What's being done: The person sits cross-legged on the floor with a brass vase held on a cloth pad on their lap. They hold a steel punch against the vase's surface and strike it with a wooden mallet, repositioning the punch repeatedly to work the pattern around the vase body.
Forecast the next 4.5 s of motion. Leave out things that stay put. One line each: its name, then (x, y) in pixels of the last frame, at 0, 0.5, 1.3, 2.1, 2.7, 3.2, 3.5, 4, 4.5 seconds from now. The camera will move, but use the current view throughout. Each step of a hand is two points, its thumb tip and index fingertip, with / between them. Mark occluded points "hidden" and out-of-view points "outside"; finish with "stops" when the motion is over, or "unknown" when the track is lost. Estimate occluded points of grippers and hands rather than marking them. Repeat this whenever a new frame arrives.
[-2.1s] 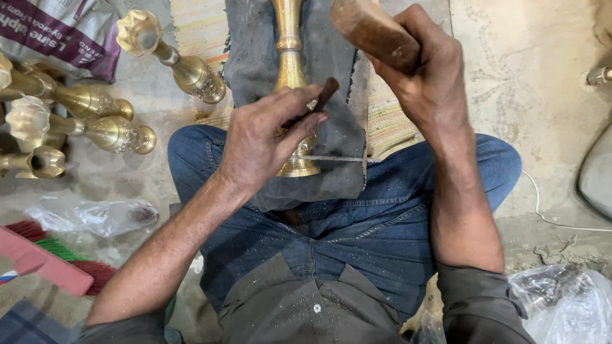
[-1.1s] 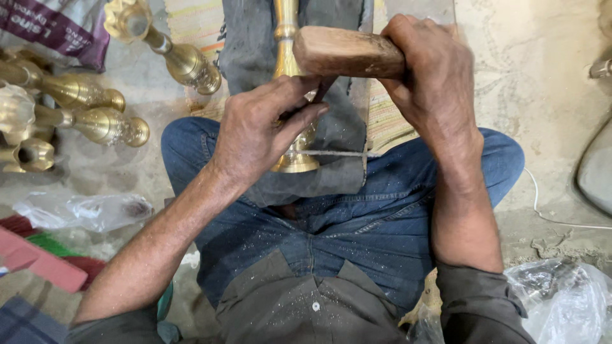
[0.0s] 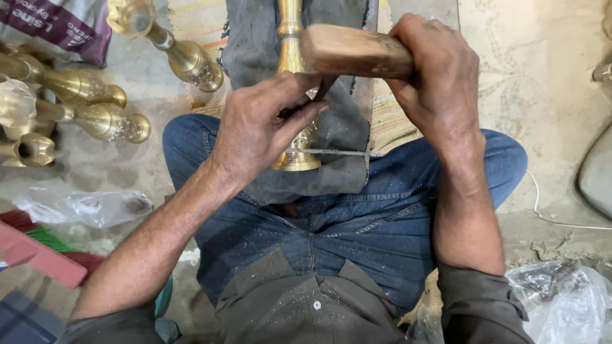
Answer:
wooden mallet: (375, 54) (409, 23) (375, 50) (384, 52) (436, 24) (380, 55) (409, 30) (422, 35) (423, 36)
steel punch: (322, 91) (322, 84) stops
left hand: (325, 110)/(323, 83) (321, 110)/(319, 74) (324, 109)/(321, 82) (331, 107)/(331, 78) (326, 105)/(322, 69) (326, 109)/(326, 79) (329, 107)/(329, 71) (326, 109)/(328, 75) (324, 108)/(324, 73)
right hand: (378, 56)/(401, 44) (386, 49)/(405, 26) (387, 63)/(404, 51) (390, 62)/(410, 52) (404, 60)/(422, 39) (398, 74)/(414, 57) (392, 56)/(408, 38) (401, 54)/(417, 44) (395, 50)/(419, 40)

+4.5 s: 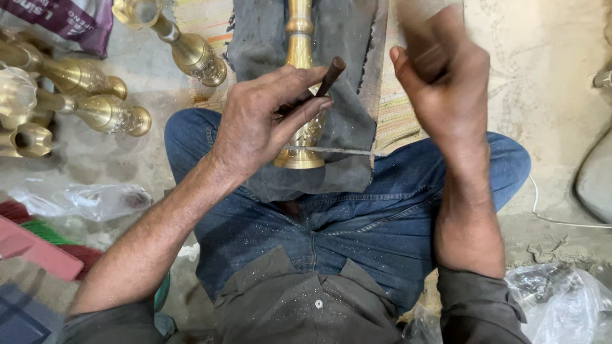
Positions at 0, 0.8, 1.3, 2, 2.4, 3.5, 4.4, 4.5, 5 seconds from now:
wooden mallet: (423, 40) (425, 37) (458, 31) (388, 61) (389, 58) (387, 24) (415, 23) (356, 46) (365, 41)
steel punch: (325, 84) (324, 82) (329, 79) (323, 87) (324, 85) (322, 78) (314, 79) stops
right hand: (395, 53)/(418, 43) (406, 54)/(429, 37) (404, 54)/(423, 46) (400, 70)/(422, 61) (403, 66)/(424, 53) (402, 44)/(415, 13) (376, 45)/(411, 57) (382, 53)/(404, 47) (385, 46)/(403, 39)

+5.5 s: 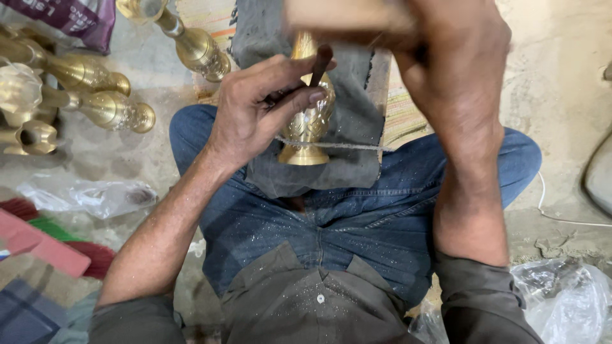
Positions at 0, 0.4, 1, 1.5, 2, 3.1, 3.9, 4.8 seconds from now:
wooden mallet: (373, 23) (362, 37) (412, 23) (364, 40) (397, 23) (344, 73) (329, 48) (343, 49)
steel punch: (318, 71) (316, 77) (316, 70) (310, 80) (312, 72) (256, 60) (304, 93) (298, 93)
left hand: (319, 101)/(322, 62) (320, 100)/(324, 62) (316, 100)/(320, 62) (315, 98)/(316, 72) (312, 99)/(322, 63) (278, 73)/(263, 46) (312, 107)/(298, 83) (307, 104)/(292, 85)
right hand: (383, 39)/(400, 40) (389, 47)/(402, 31) (380, 45)/(395, 25) (389, 40)/(407, 21) (376, 49)/(394, 6) (339, 110)/(359, 91) (365, 49)/(364, 19) (371, 42)/(371, 19)

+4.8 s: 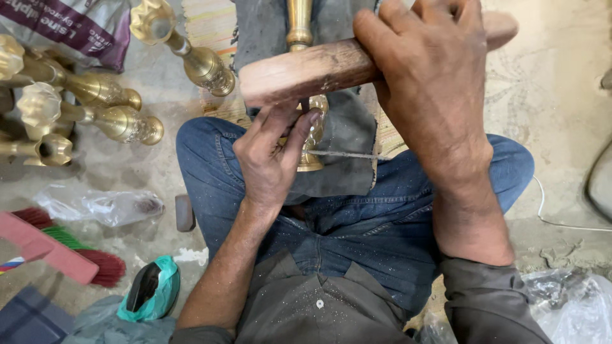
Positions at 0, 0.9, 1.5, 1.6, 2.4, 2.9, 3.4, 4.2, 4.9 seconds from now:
wooden mallet: (349, 63) (333, 29) (339, 47) (345, 20) (350, 55) (345, 35) (331, 54) (339, 51) (375, 33)
steel punch: (305, 105) (303, 98) (307, 97) (312, 94) (312, 97) (314, 100) (312, 95) (312, 96) (315, 101)
right hand: (377, 56)/(376, 35) (357, 59)/(358, 19) (367, 49)/(373, 23) (355, 53)/(360, 40) (379, 54)/(378, 33) (364, 62)/(366, 19) (373, 58)/(372, 32) (378, 66)/(376, 39) (355, 60)/(370, 23)

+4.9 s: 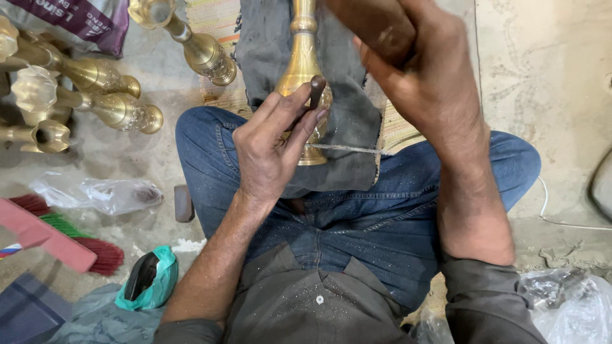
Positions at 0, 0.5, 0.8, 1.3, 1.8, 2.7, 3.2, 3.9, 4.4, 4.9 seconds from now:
wooden mallet: (378, 24) (336, 40) (355, 55) (350, 65) (354, 63) (359, 70) (405, 36) (372, 54) (368, 64) (379, 55)
steel punch: (316, 94) (316, 91) (315, 99) (316, 103) (317, 104) (315, 112) (321, 96) (326, 100) (325, 103) (328, 98)
left hand: (319, 115)/(308, 87) (322, 113)/(311, 87) (321, 114)/(309, 90) (322, 117)/(310, 95) (323, 117)/(315, 95) (325, 123)/(321, 101) (321, 121)/(315, 88) (329, 122)/(329, 85) (329, 123)/(330, 90) (329, 121)/(328, 92)
right hand: (357, 51)/(372, 13) (369, 57)/(375, 26) (387, 52)/(387, 28) (378, 69)/(384, 43) (379, 65)/(376, 34) (385, 61)/(386, 41) (376, 60)/(392, 33) (395, 61)/(399, 33) (385, 60)/(388, 38) (404, 56)/(409, 35)

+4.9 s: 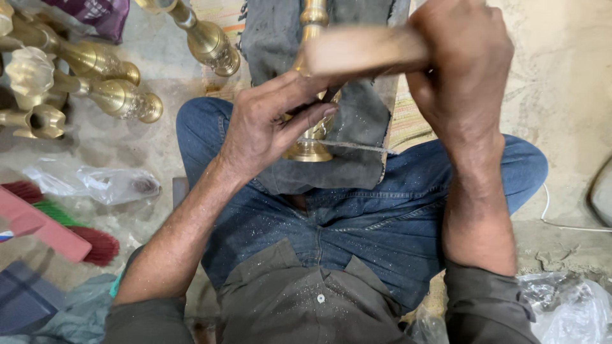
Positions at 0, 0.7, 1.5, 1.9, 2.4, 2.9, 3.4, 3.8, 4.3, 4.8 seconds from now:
wooden mallet: (382, 52) (379, 55) (406, 27) (384, 56) (447, 30) (442, 31) (385, 55) (386, 34) (339, 72) (334, 69)
steel punch: (330, 94) (328, 94) (331, 84) (327, 95) (329, 85) (332, 85) (327, 93) (325, 83) (261, 9) (249, 6)
left hand: (330, 117)/(330, 87) (330, 117)/(330, 85) (326, 115)/(329, 80) (328, 116)/(333, 81) (323, 112)/(327, 77) (326, 115)/(331, 77) (327, 112)/(331, 78) (319, 110)/(324, 80) outside outside
right hand: (408, 54)/(414, 32) (408, 58)/(411, 38) (414, 45)/outside (407, 63)/(410, 36) (404, 36)/(424, 34) (400, 49)/(423, 46) (408, 64)/(416, 44) (398, 57)/(411, 40) (328, 124)/(352, 86) (319, 122)/(334, 72)

